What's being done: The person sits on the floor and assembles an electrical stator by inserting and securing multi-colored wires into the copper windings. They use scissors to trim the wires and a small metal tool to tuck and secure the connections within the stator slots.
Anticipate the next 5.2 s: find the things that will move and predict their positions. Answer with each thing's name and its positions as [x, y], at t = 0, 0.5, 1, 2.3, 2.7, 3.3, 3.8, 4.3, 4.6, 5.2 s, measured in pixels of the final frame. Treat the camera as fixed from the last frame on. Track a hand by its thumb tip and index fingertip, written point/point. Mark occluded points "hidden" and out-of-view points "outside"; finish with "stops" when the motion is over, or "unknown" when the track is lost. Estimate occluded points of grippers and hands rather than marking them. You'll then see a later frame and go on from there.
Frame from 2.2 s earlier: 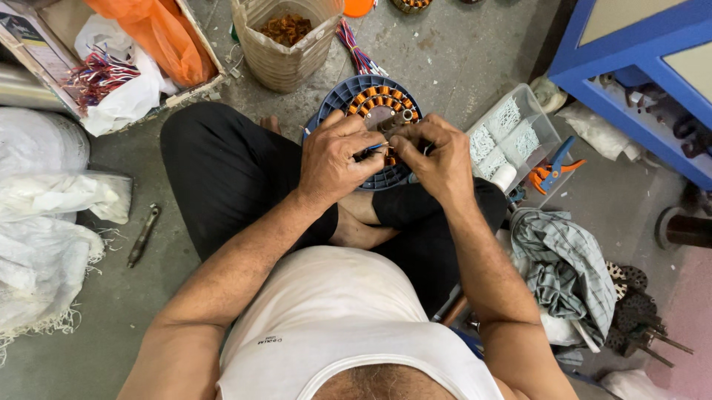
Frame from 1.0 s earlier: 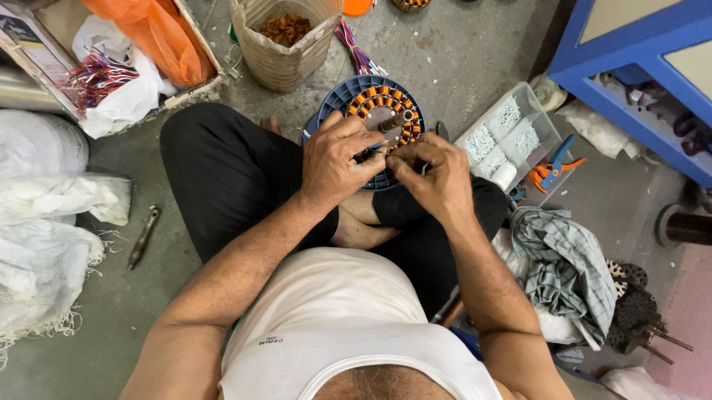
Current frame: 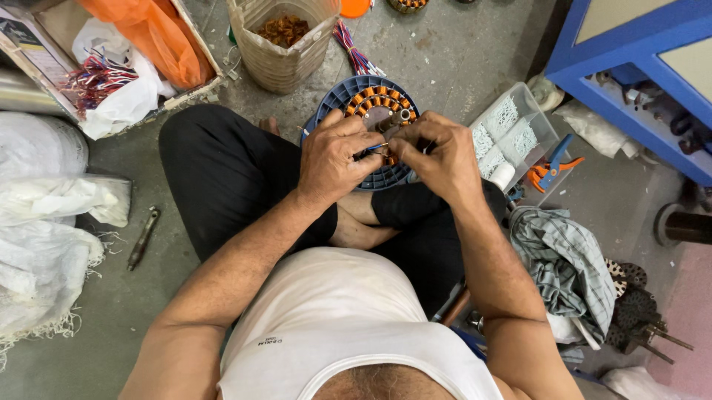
blue-handled scissors: hidden hidden hidden hidden hidden [436, 137] [463, 179] [457, 177] stops
red, blue and white lead wires: [372, 149] [372, 149] [372, 149] [374, 145] [378, 144] [381, 142] stops
left hand: [380, 152]/[382, 137] [381, 150]/[382, 137] [381, 150]/[382, 136] [388, 148]/[387, 136] [391, 148]/[391, 133] [394, 149]/[393, 136] [396, 145]/[393, 133] [395, 145]/[393, 131] [395, 145]/[392, 131] [404, 143]/[398, 131]
right hand: [394, 146]/[396, 135] [395, 147]/[397, 136] [395, 144]/[398, 132] [410, 158]/[431, 145] [410, 153]/[426, 143] [433, 150]/[437, 136] [467, 222]/[473, 179] [481, 218]/[466, 177] stops

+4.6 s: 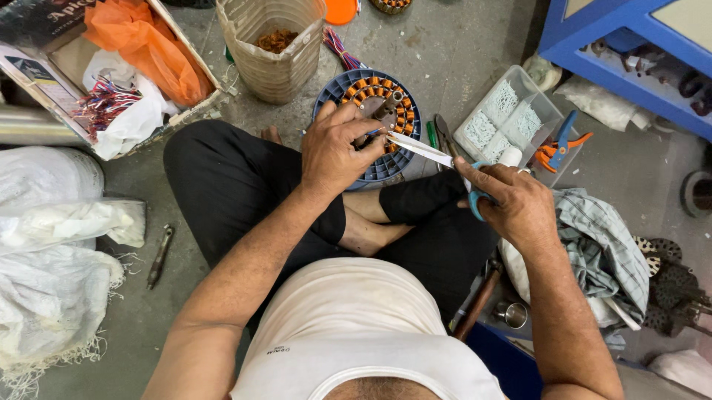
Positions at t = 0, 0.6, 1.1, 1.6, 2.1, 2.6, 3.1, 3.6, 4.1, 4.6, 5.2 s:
copper-wound stator with metal shaft: [377, 113] [375, 113] [377, 115] [365, 105] [362, 96] [362, 97] [364, 96] [367, 105] stops
round blue ribbed plastic stand: [366, 126] [366, 126] [366, 126] [358, 121] [353, 112] stops
blue-handled scissors: [451, 162] [452, 162] [456, 158] [421, 132] hidden hidden hidden hidden hidden hidden hidden
red, blue and white lead wires: [370, 134] [372, 134] [372, 134] [359, 128] [356, 125] [362, 117] [364, 116] [365, 132] stops
left hand: [385, 138]/[380, 126] [392, 136]/[385, 125] [387, 132]/[385, 122] [380, 125]/[376, 116] [373, 120]/[368, 111] [371, 123]/[367, 113] [368, 125]/[364, 114] [368, 132]/[367, 117] stops
right hand: [482, 201]/[458, 162] [485, 202]/[459, 162] [447, 187]/[461, 141] [417, 133]/[416, 125] [387, 120]/[385, 104] outside [399, 123]/[401, 108] [387, 131]/[392, 138] [383, 139]/[390, 124] [389, 133]/[389, 142] [384, 132]/[382, 131]

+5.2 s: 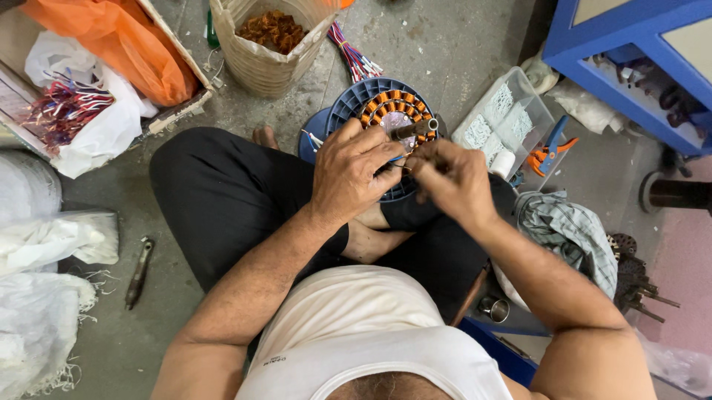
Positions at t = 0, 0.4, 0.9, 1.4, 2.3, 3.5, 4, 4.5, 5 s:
red, blue and white lead wires: [393, 161] [392, 161] [390, 157] [381, 167] [382, 165] [397, 148] stops
left hand: [397, 163]/[401, 147] [397, 164]/[402, 146] [403, 164]/[404, 141] [384, 164]/[389, 145] [388, 177]/[391, 156] [406, 144]/[401, 137] [404, 147]/[401, 139] [401, 151]/[398, 139] [403, 153]/[399, 142]
right hand: [413, 162]/[411, 160] [411, 168]/[418, 153] [420, 157]/[417, 158] [412, 177]/[415, 163] [413, 155]/[393, 135] [417, 146]/[424, 137] [415, 141]/[418, 130] [413, 139]/[415, 132] [411, 139]/[413, 133]

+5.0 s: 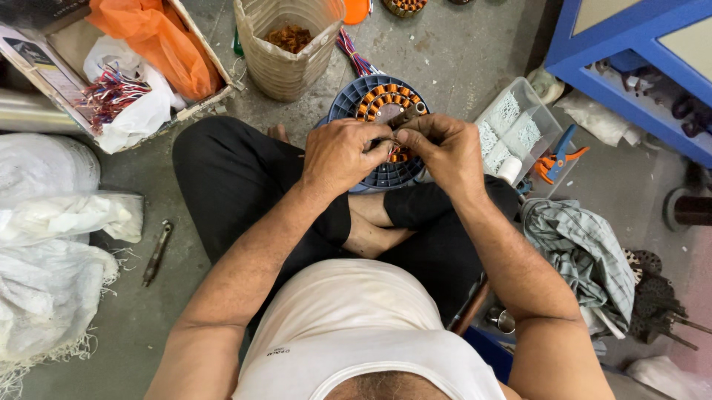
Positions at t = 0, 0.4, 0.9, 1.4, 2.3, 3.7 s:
right hand: [401, 133]/[403, 128] [404, 133]/[408, 128] [403, 144]/[407, 140] [398, 142]/[401, 131] [403, 152]/[408, 142] [408, 140]/[413, 132]

